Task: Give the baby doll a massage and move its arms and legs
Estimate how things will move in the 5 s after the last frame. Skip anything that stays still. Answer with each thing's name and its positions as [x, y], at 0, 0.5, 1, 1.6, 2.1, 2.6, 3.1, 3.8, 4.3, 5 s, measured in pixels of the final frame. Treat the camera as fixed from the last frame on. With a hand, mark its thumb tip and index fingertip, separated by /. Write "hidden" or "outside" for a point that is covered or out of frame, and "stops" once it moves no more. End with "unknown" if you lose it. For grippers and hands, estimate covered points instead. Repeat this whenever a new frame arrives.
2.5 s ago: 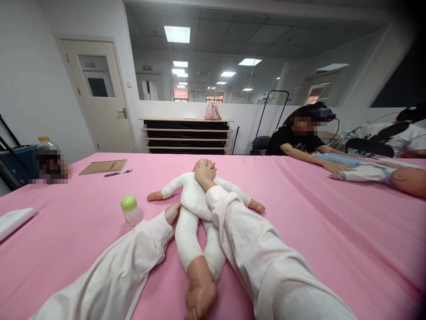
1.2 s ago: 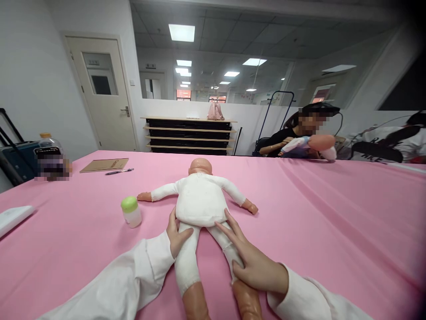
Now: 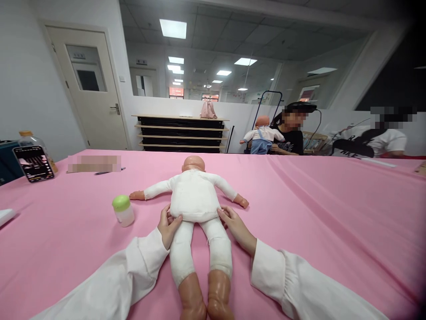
right hand: [218, 208]/[215, 210] [220, 201]/[216, 191] [214, 204]/[208, 196] [187, 155]/[203, 152] unknown

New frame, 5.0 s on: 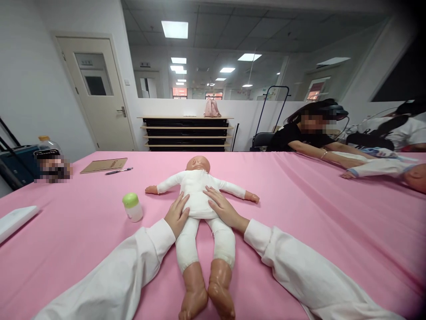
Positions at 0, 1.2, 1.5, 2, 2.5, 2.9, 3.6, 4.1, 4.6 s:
small bottle with green cap: [133, 207] [133, 207] [133, 207] [133, 206] [133, 205] [135, 205] [189, 213] [189, 214] [179, 208]
left hand: [187, 207]/[189, 195] [186, 205]/[185, 195] [188, 208]/[186, 198] [147, 192]/[137, 176] [140, 199]/[123, 188] [144, 203]/[123, 190] [187, 216]/[194, 211] [187, 220]/[199, 216] [183, 211]/[185, 198]
right hand: [208, 201]/[202, 191] [219, 198]/[217, 194] [219, 197]/[218, 192] [223, 194]/[220, 190] [224, 194]/[222, 188] [221, 198]/[217, 192] [219, 195]/[198, 199] [217, 197]/[194, 204] [218, 197]/[196, 205]

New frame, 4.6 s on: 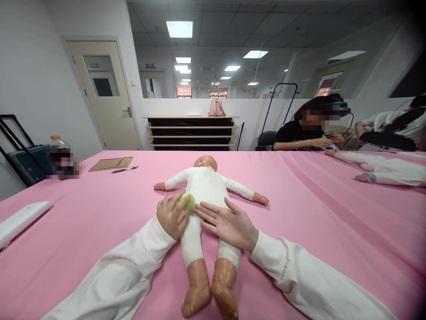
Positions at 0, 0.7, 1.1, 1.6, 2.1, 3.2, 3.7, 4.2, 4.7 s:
small bottle with green cap: [184, 206] [162, 201] stops
left hand: [187, 209]/[190, 196] [189, 215]/[191, 196] [202, 234]/[209, 216] [206, 237]/[215, 220] [207, 236]/[217, 222] [209, 239]/[220, 224] [209, 234]/[220, 226] [211, 181]/[215, 169] [205, 181]/[204, 172]
right hand: [223, 196]/[200, 203] [223, 196]/[199, 203] [224, 195]/[199, 204] [223, 196]/[198, 207] [223, 196]/[197, 207] [221, 196]/[196, 208] [216, 200]/[197, 208] [206, 184]/[201, 173] [207, 187]/[208, 176]

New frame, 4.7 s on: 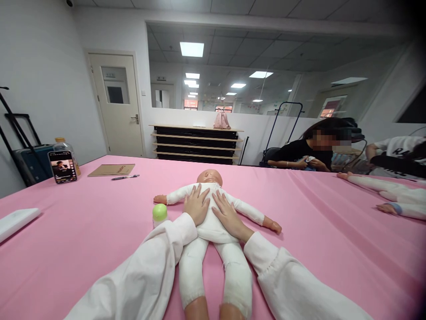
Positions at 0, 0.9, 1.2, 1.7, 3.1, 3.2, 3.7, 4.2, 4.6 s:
left hand: [209, 199]/[209, 188] [209, 204]/[213, 195] [217, 211]/[223, 203] [223, 217]/[232, 210] [213, 209]/[218, 195] [211, 207]/[214, 194] [212, 209]/[217, 202] [208, 207]/[212, 197] [211, 210]/[218, 207]
right hand: [212, 206]/[213, 193] [214, 209]/[212, 195] [216, 212]/[207, 202] [214, 214]/[206, 198] [214, 212]/[209, 197] [214, 211]/[212, 196] [217, 211]/[211, 199] [216, 210]/[221, 197] [218, 211]/[213, 199]

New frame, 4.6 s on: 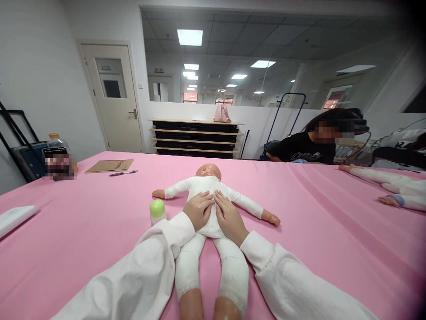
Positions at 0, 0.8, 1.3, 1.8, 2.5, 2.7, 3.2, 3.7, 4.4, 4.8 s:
left hand: [210, 205]/[217, 202] [205, 206]/[214, 201] [208, 205]/[217, 197] [208, 205]/[216, 199] [209, 203]/[215, 192] [209, 203]/[213, 194] [211, 205]/[216, 197] [209, 203]/[213, 192] stops

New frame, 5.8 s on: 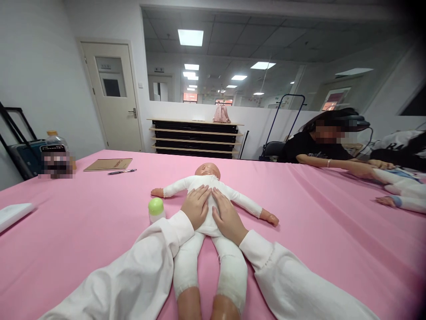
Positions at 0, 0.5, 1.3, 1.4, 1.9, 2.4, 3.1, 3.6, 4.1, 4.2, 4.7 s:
left hand: [206, 202]/[213, 190] [208, 204]/[215, 196] [205, 202]/[212, 198] [204, 202]/[211, 199] [209, 204]/[214, 193] [212, 206]/[216, 201] [209, 204]/[212, 196] [209, 205]/[215, 197] [208, 205]/[214, 198] [208, 205]/[215, 202] [207, 204]/[215, 193]
right hand: [214, 207]/[210, 191] [212, 206]/[206, 198] [215, 206]/[207, 197] [215, 206]/[207, 200] [212, 206]/[209, 191] [214, 206]/[210, 201] [214, 206]/[211, 199] [214, 205]/[209, 197] [214, 206]/[209, 195] [215, 207]/[209, 198] [215, 206]/[210, 191]

